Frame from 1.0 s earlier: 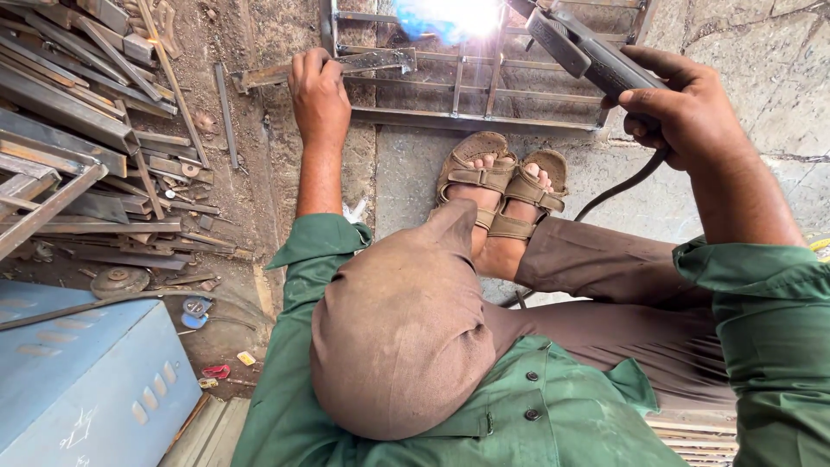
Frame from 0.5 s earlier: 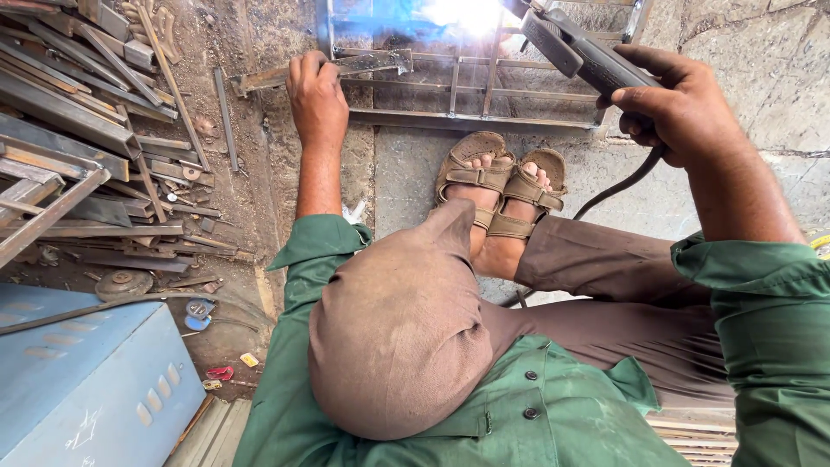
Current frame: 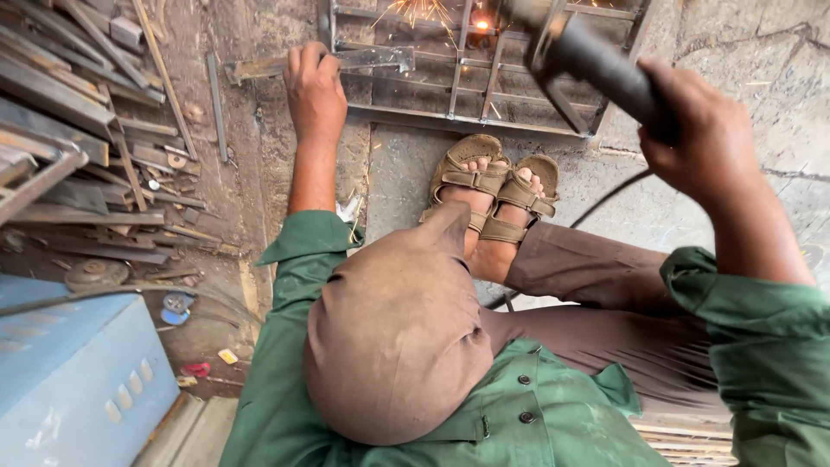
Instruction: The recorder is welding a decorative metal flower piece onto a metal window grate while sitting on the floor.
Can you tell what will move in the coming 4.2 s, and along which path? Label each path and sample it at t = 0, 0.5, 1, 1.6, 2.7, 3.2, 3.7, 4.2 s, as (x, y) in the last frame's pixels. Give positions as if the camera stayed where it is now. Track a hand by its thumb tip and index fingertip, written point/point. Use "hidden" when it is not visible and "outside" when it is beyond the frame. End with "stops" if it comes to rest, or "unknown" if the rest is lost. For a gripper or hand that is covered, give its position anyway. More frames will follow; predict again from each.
black welding electrode holder: (597, 62) (556, 98) (551, 95) stops
right hand: (635, 133)/(641, 72) (631, 125)/(592, 95) (622, 119)/(585, 93) (620, 117)/(584, 94) (618, 123)/(582, 88) (616, 116)/(578, 89) (614, 119)/(580, 85) (611, 121)/(583, 86)

